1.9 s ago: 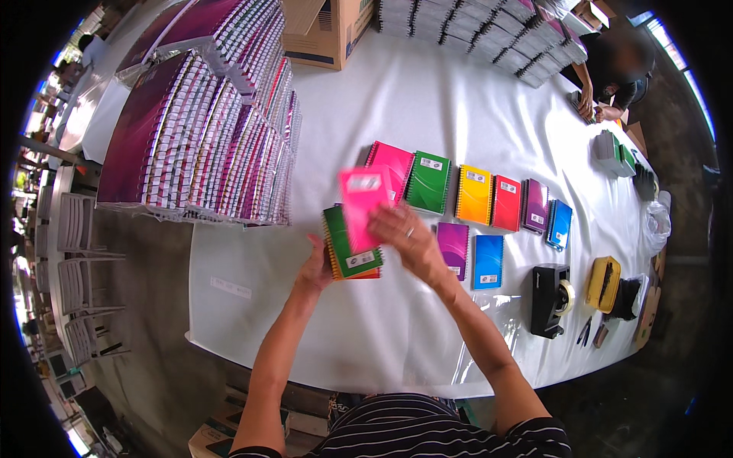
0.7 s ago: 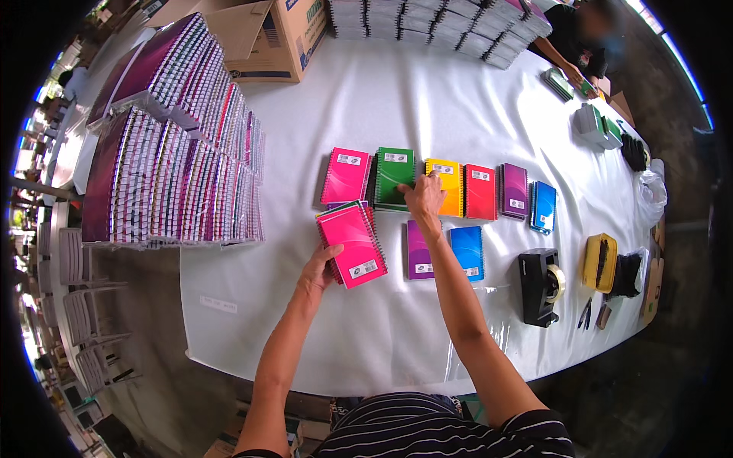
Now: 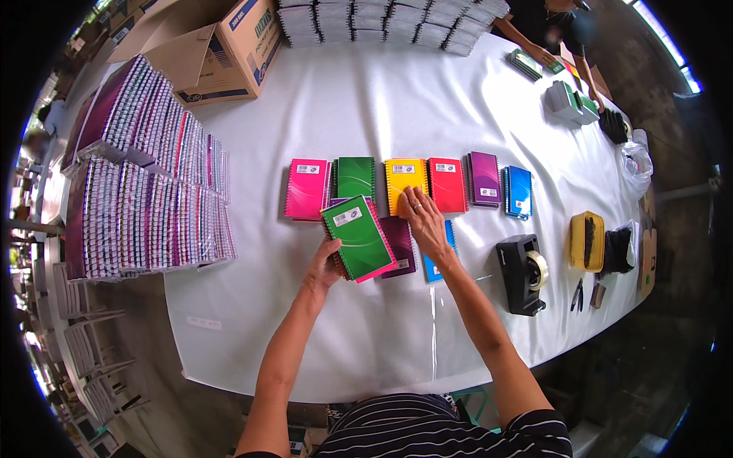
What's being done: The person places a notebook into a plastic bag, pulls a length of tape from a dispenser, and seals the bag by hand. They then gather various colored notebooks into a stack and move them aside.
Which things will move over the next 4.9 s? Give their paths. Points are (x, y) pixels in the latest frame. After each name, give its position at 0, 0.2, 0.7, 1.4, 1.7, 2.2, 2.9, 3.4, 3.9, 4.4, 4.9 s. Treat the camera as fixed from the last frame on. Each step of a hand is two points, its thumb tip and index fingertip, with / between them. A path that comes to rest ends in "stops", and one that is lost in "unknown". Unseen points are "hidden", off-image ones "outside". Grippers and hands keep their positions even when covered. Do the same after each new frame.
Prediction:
stack of small spiral notebooks: (357, 239) (356, 242) (392, 259) (405, 248) (407, 251) (398, 265) (412, 330) (419, 323) (428, 324) stops
pink spiral notebook: (377, 271) (373, 274) (421, 276) hidden hidden hidden hidden hidden hidden hidden hidden
green spiral notebook: (357, 237) (356, 239) (389, 226) (404, 210) (405, 214) (394, 231) hidden hidden hidden hidden hidden
yellow spiral notebook: (405, 185) (412, 187) (392, 272) hidden hidden hidden hidden hidden hidden hidden hidden
red spiral notebook: (447, 184) (447, 184) (441, 184) (409, 255) (412, 258) (403, 272) hidden hidden hidden hidden hidden
blue spiral notebook: (518, 191) (518, 191) (518, 191) (518, 191) (519, 193) (527, 187) hidden hidden (427, 336) (428, 322) (427, 320)
left hand: (334, 241)/(347, 225) (334, 241)/(347, 227) (370, 254)/(391, 241) (375, 240)/(400, 231) (371, 244)/(397, 233) (363, 263)/(388, 246) (406, 349)/(397, 296) (417, 348)/(398, 302) (414, 341)/(402, 315) (421, 325)/(417, 322) (412, 322)/(407, 317)
right hand: (410, 214)/(404, 192) (435, 205)/(422, 189) (437, 190)/(453, 181) (501, 183)/(518, 182) (520, 181)/(532, 181) (522, 183)/(534, 182) (414, 352)/(437, 306) (414, 342)/(430, 308) (431, 344)/(438, 308) (430, 328)/(447, 310) (449, 326)/(464, 312)

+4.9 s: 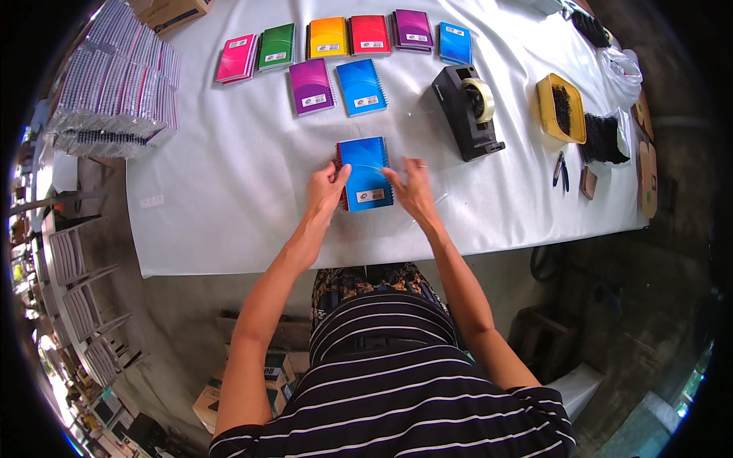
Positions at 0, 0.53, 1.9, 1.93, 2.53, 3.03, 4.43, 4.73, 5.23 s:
clear plastic wrap: (373, 215) (398, 191) (369, 180) (369, 180) (371, 179) (366, 172) (361, 181) (353, 182) (365, 186)
left hand: (345, 171)/(342, 170) (319, 188)/(319, 164) (358, 172)/(333, 143) (359, 172)/(332, 143) (357, 177)/(334, 144) (353, 177)/(330, 144) (317, 161)/(295, 121) (290, 105)/(310, 76) (340, 177)/(379, 167)
right hand: (386, 171)/(407, 161) (438, 199)/(450, 197) (393, 150)/(412, 113) (393, 144)/(409, 105) (410, 189)/(405, 170) (368, 196)/(358, 182) (349, 183)/(360, 182) (349, 182)/(355, 181) (354, 187)/(358, 186)

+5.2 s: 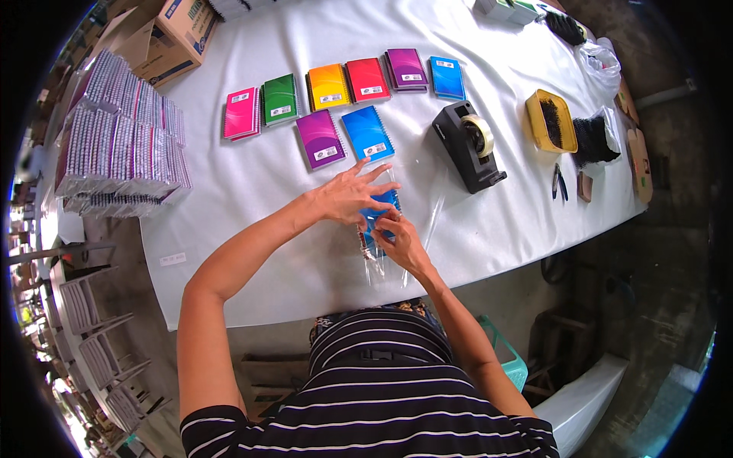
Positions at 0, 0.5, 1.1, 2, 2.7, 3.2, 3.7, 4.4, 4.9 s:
left hand: (359, 225)/(395, 211) (369, 214)/(389, 210) (372, 215)/(388, 210) (376, 213)/(404, 178) (370, 212)/(397, 157) (376, 214)/(402, 154) (377, 207)/(399, 153) (370, 217)/(355, 225) (374, 237)/(350, 200)
right hand: (374, 234)/(378, 232) (401, 243)/(380, 235) (412, 239)/(386, 231) (413, 243)/(384, 236) (485, 169)/(488, 174) (501, 191)/(504, 192) (378, 222)/(391, 221) (381, 223)/(398, 201) (381, 238)/(395, 195)

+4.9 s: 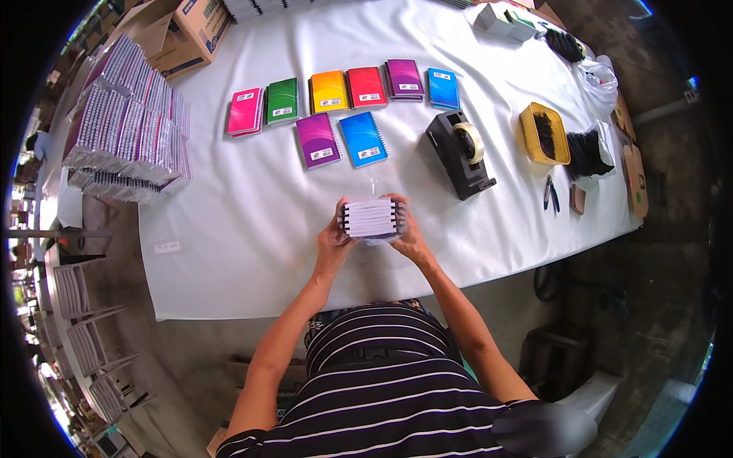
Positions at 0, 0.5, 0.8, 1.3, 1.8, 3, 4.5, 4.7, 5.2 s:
left hand: (364, 238)/(343, 200) (350, 241)/(358, 220) (357, 237)/(364, 218) (362, 220)/(368, 202) (365, 207)/(372, 187) (345, 232)/(370, 207) (354, 234)/(375, 208) (380, 218)/(387, 180) (391, 228)/(403, 175)
right hand: (371, 239)/(386, 197) (377, 246)/(381, 219) (378, 235)/(379, 220) (379, 216)/(382, 209) (380, 209)/(376, 199) (497, 182)/(489, 184) (375, 232)/(374, 244) (378, 233)/(374, 245) (345, 250)/(327, 244)

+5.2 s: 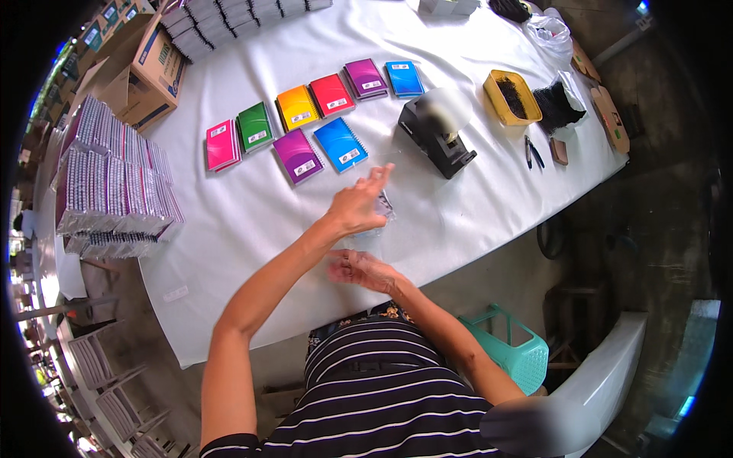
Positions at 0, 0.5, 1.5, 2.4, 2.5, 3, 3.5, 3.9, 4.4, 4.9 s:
left hand: (390, 221)/(390, 168) (356, 225)/(310, 181) (350, 251)/(347, 228) (356, 249)/(359, 224) (360, 246)/(362, 221) (359, 245)/(359, 223) (359, 248)/(351, 225) (362, 241)/(360, 224) (354, 228)/(358, 214) (354, 219)/(351, 182)
right hand: (351, 252)/(333, 251) (374, 238)/(369, 195) (377, 236)/(379, 234) (411, 236)/(396, 204) (422, 223)/(409, 193) (387, 240)/(374, 215) (385, 243)/(369, 215) (383, 237)/(370, 217) (372, 218)/(369, 210) (368, 211)/(364, 194)

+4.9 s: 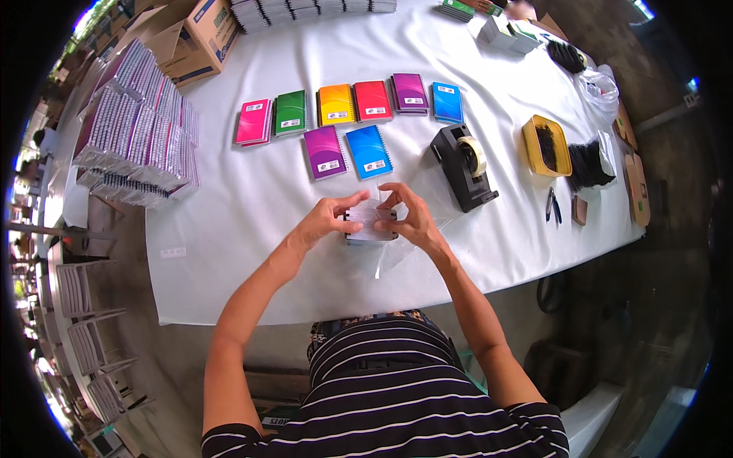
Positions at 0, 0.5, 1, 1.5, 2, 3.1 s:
stack of small spiral notebooks: (370, 223) (372, 228) (373, 230) (383, 227) stops
clear plastic wrap: (370, 220) (373, 226) (373, 230) (383, 227) stops
left hand: (361, 228)/(368, 191) (357, 240)/(372, 223) (349, 249)/(376, 220) (358, 248)/(384, 223) (363, 248)/(387, 223) (391, 231)/(393, 208)
right hand: (377, 224)/(377, 207) (384, 233)/(373, 224) (413, 252)/(395, 237) (492, 186)/(486, 190) (484, 209)/(484, 218) (388, 245)/(392, 255)

